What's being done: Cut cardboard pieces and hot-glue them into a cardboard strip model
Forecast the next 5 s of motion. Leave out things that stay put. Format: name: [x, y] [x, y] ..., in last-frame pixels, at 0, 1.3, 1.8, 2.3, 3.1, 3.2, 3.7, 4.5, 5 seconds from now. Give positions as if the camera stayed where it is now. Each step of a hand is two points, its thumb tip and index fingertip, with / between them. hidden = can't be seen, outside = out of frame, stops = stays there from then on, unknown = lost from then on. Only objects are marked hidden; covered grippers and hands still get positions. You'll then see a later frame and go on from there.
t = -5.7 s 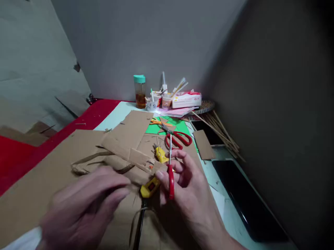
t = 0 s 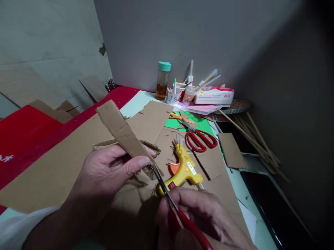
small red-handled scissors: hidden hidden [181, 188] [168, 196] [168, 198] [168, 199] [170, 199] stops
cardboard strip with cut-out window: [127, 138] [143, 152] [151, 157] [145, 163] [148, 172] [148, 173] [147, 173] [148, 173] [146, 171]
left hand: [154, 153]/[153, 153] [154, 155]/[155, 151] [150, 158]/[152, 164] [154, 162]/[152, 159] [155, 167]/[156, 171] [155, 168]/[156, 173] [153, 164]/[155, 169] [156, 165]/[152, 166] [154, 164]/[149, 165]

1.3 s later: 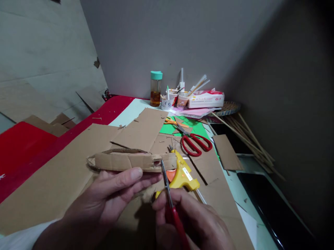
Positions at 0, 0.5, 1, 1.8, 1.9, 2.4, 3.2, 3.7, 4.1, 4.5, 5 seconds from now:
small red-handled scissors: hidden [174, 197] [162, 206] [162, 209] [163, 209] [164, 209] [166, 211] [166, 211] [168, 217] [157, 202] [168, 192]
cardboard strip with cut-out window: [135, 162] [144, 167] [137, 174] [141, 182] [141, 184] [140, 184] [141, 184] [139, 182] [138, 186] [129, 164] [128, 168]
left hand: [146, 165]/[147, 161] [142, 168]/[144, 174] [146, 172]/[144, 169] [148, 177]/[149, 180] [148, 177]/[149, 183] [146, 174]/[148, 179] [149, 174]/[145, 176] [147, 174]/[143, 175] [146, 175]/[142, 173] [131, 157]/[130, 152] [138, 154]/[132, 149]

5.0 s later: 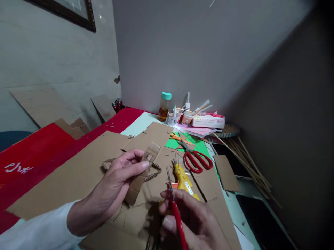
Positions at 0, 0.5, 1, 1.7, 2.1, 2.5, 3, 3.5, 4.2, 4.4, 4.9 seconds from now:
small red-handled scissors: [173, 200] [190, 202] [191, 200] [199, 193] [209, 188] [221, 194] [215, 190] [214, 200] [209, 198] [209, 198] [207, 201]
cardboard strip with cut-out window: [142, 174] [168, 178] [163, 176] [164, 171] [165, 194] [173, 211] [179, 193] [178, 192] [177, 195] stops
left hand: [151, 163]/[146, 158] [169, 173]/[168, 159] [175, 185]/[173, 179] [156, 156]/[159, 159] [169, 175]/[166, 189] [175, 190]/[175, 207] [178, 201]/[174, 199] [175, 196]/[175, 173] [174, 197]/[177, 184] [174, 195]/[176, 183] [179, 201]/[180, 190]
right hand: [161, 218]/[159, 199] [167, 212]/[178, 190] [169, 204]/[175, 193] [181, 192]/[186, 188] [189, 189]/[194, 185] [198, 195]/[204, 188] [187, 192]/[194, 171] [185, 205]/[185, 174] [183, 201]/[191, 195] [182, 201]/[190, 196] [182, 198]/[189, 199]

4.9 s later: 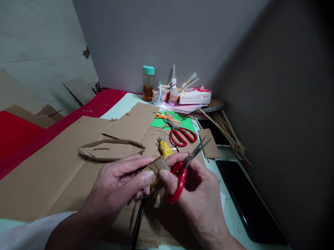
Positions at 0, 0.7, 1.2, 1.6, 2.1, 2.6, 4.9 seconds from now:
small red-handled scissors: [184, 168] [184, 162] [184, 163] [182, 171] [167, 183] [156, 189] hidden
cardboard strip with cut-out window: [157, 169] [157, 173] [156, 173] [151, 178] [123, 169] [130, 175] [131, 177]
left hand: [158, 173]/[160, 163] [155, 167]/[158, 163] [154, 163]/[156, 162] [154, 170]/[150, 169] [138, 149]/[130, 150] [139, 154]/[135, 152] [137, 157]/[135, 152]
right hand: [160, 170]/[167, 170] [162, 166]/[170, 165] [162, 166]/[170, 164] [159, 171]/[163, 166] [147, 208]/[146, 193] [151, 209]/[139, 216] unknown

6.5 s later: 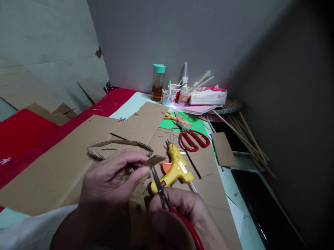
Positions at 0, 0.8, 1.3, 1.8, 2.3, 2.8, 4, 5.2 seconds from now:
small red-handled scissors: [166, 203] [168, 202] [170, 201] [173, 203] [174, 199] [177, 191] [170, 186] [168, 214]
cardboard strip with cut-out window: [137, 187] [139, 188] [140, 185] [143, 183] [142, 187] [142, 188] hidden [146, 144]
left hand: [143, 164]/[147, 161] [146, 161]/[154, 162] [148, 161]/[158, 158] [152, 166]/[153, 157] [149, 167]/[158, 161] [151, 167]/[162, 163] unknown

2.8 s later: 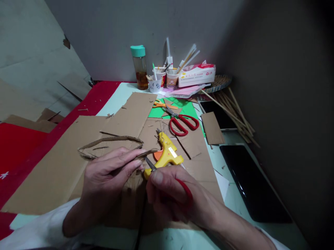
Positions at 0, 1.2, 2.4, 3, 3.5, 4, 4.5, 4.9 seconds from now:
small red-handled scissors: [161, 176] [156, 173] [155, 197] [158, 195] [157, 190] [157, 185] [153, 190] [154, 191]
cardboard strip with cut-out window: [131, 179] hidden [128, 140] [134, 135] [135, 136] [135, 134] [137, 138] [141, 135]
right hand: [144, 174]/[154, 208] [163, 172]/[159, 179] [129, 233]/[145, 224] [138, 211]/[146, 220] [131, 201]/[151, 221] [132, 187]/[150, 225] [120, 199]/[148, 212] [126, 213]/[143, 208]

